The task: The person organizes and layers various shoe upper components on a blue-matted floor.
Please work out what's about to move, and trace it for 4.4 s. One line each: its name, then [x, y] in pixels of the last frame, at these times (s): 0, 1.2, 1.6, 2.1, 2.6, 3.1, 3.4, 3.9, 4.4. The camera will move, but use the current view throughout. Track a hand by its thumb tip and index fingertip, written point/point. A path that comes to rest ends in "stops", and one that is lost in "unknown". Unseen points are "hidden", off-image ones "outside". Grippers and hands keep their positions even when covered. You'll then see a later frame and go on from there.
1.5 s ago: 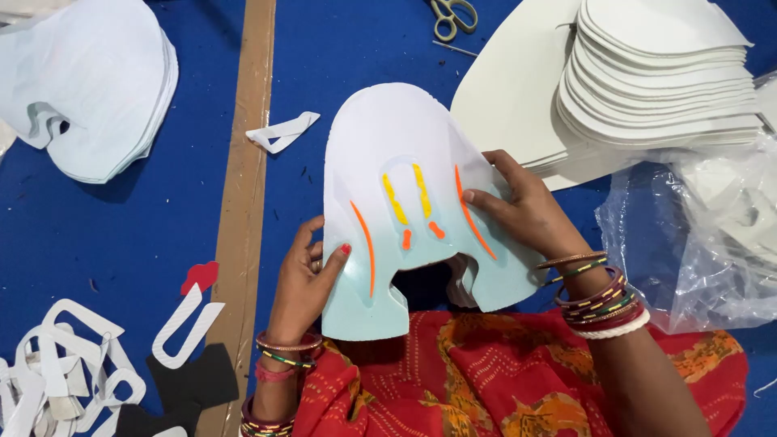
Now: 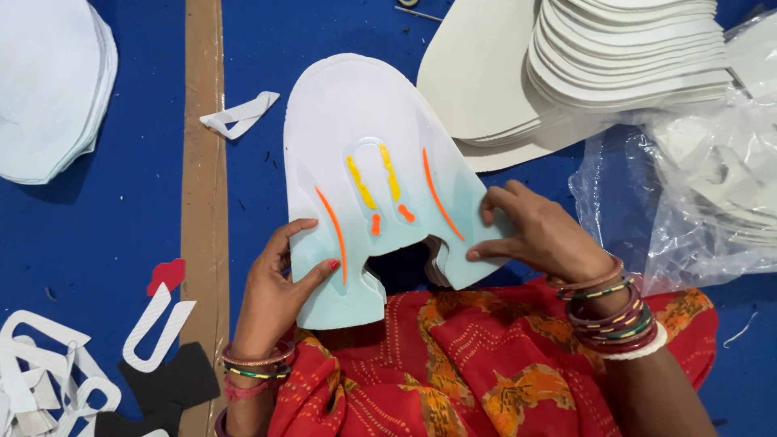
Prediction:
cream foam lining sheet: [483, 73] [483, 73] [483, 73] [483, 73] [483, 73] [485, 66] [540, 61] [521, 179] [426, 191]
left hand: [334, 265]/[315, 225] [330, 294]/[322, 276] [346, 246]/[323, 218] [401, 240]/[340, 184] [403, 245]/[352, 192] [363, 207]/[352, 197] [391, 241]/[351, 205] [394, 283]/[343, 242] [366, 253]/[333, 219]
right hand: [472, 258]/[489, 220] [345, 206]/[336, 152] [348, 199]/[332, 149] [376, 193]/[369, 137] [344, 36]/[360, 59] [438, 146]/[434, 99] [564, 72]/[552, 74] [604, 155]/[652, 69] [490, 165]/[501, 143]

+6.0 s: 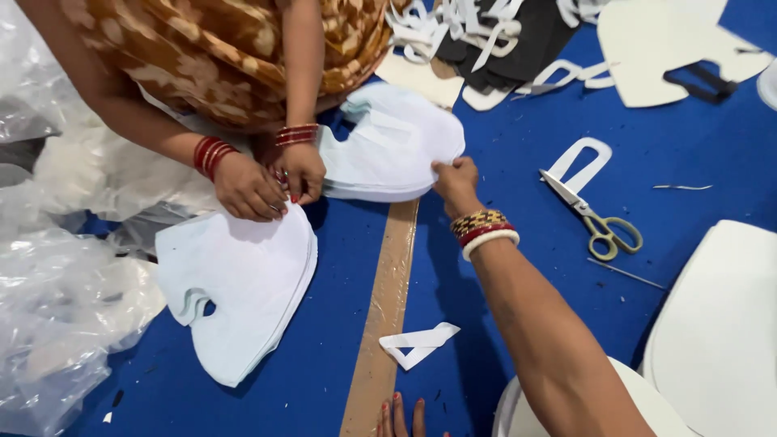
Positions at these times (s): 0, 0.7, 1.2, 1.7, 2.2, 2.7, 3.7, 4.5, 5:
stack of pale blue-white shoe uppers: [386, 146] [382, 379] outside [354, 429] outside outside stops
white and mint shoe upper with orange and yellow stripes: [386, 141] [382, 374] outside outside outside hidden outside stops
left hand: [442, 427]/[418, 398] outside/[350, 435] outside outside outside outside outside outside outside
right hand: [434, 160]/[444, 160] outside outside outside [346, 435]/[346, 424] unknown

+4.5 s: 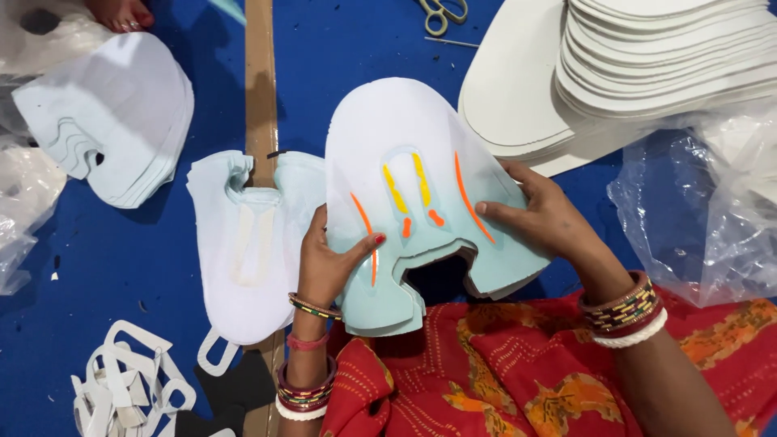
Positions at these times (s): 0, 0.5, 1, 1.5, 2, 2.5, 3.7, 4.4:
left hand: [383, 237]/[352, 202] [383, 235]/[351, 203] [384, 236]/[352, 204] [383, 238]/[351, 203] [383, 249]/[327, 195] [380, 287]/[368, 259] [422, 222]/[350, 172] [441, 245]/[353, 192]
right hand: [479, 208]/[485, 169] [498, 253]/[499, 164] [499, 249]/[497, 162] [522, 236]/[541, 174] [431, 216]/[429, 163] [431, 211]/[454, 146] [439, 206]/[478, 147] [342, 206]/[318, 175]

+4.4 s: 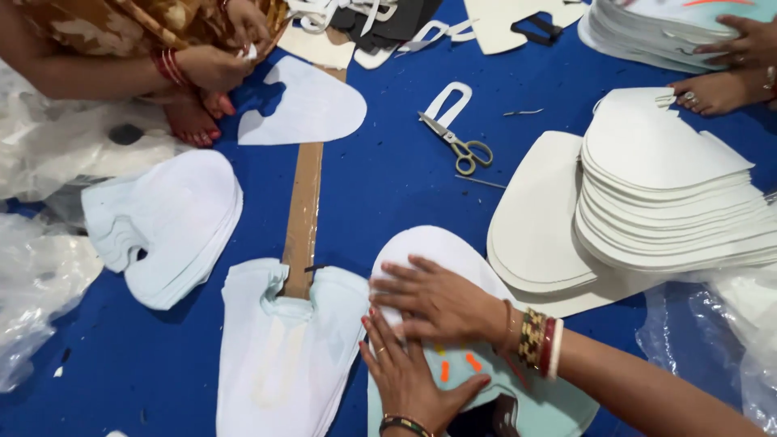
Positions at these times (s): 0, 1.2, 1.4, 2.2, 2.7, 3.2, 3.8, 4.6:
cream foam lining sheet: [538, 212] [528, 204] [540, 198] [426, 330] [451, 316] [468, 308] stops
white and mint shoe upper with orange and yellow stripes: [282, 358] [282, 358] [282, 358] [282, 358] [292, 343] [298, 331] [297, 333] [159, 181]
left hand: [485, 378]/[397, 312] [382, 357]/[349, 322] [373, 357]/[340, 322] [390, 374]/[367, 348] [259, 400]/[197, 429] outside/[249, 429] outside/[250, 421] outside
right hand: [395, 332]/[371, 296] [530, 269]/[532, 253] [575, 233]/[575, 236] [419, 264]/[416, 227] [439, 261]/[432, 231] outside [266, 434]/[276, 426] [185, 220]/[179, 201]

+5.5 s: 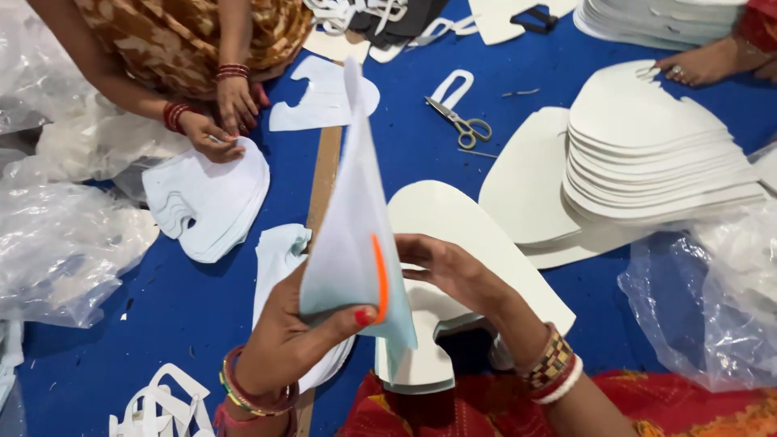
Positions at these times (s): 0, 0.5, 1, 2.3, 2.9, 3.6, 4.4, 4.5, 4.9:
white and mint shoe upper with orange and yellow stripes: [358, 237] [426, 250] [432, 260] [436, 263] [434, 263] [435, 266] stops
left hand: [364, 315]/[368, 265] [373, 297]/[353, 251] [408, 302]/[372, 260] [413, 302]/[374, 262] [412, 301]/[375, 262] [411, 304]/[372, 264] [402, 357]/[393, 327] [400, 357]/[391, 333] [407, 349]/[395, 327]
right hand: [441, 244]/[390, 241] [496, 253]/[504, 235] [493, 263]/[504, 228] [500, 289]/[511, 233] [524, 310]/[519, 302] [499, 330]/[504, 284] [416, 290]/[407, 252] stops

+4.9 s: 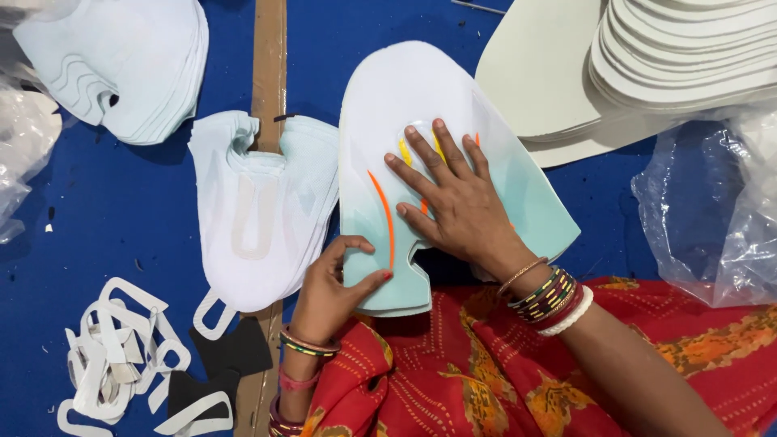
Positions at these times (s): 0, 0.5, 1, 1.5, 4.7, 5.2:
left hand: [388, 275]/[373, 251] [441, 213]/[389, 151] [452, 227]/[397, 163] [454, 231]/[406, 162] unknown
right hand: [399, 208]/[387, 157] [426, 189]/[420, 131] [407, 169]/[388, 114] [369, 136]/[357, 112] unknown

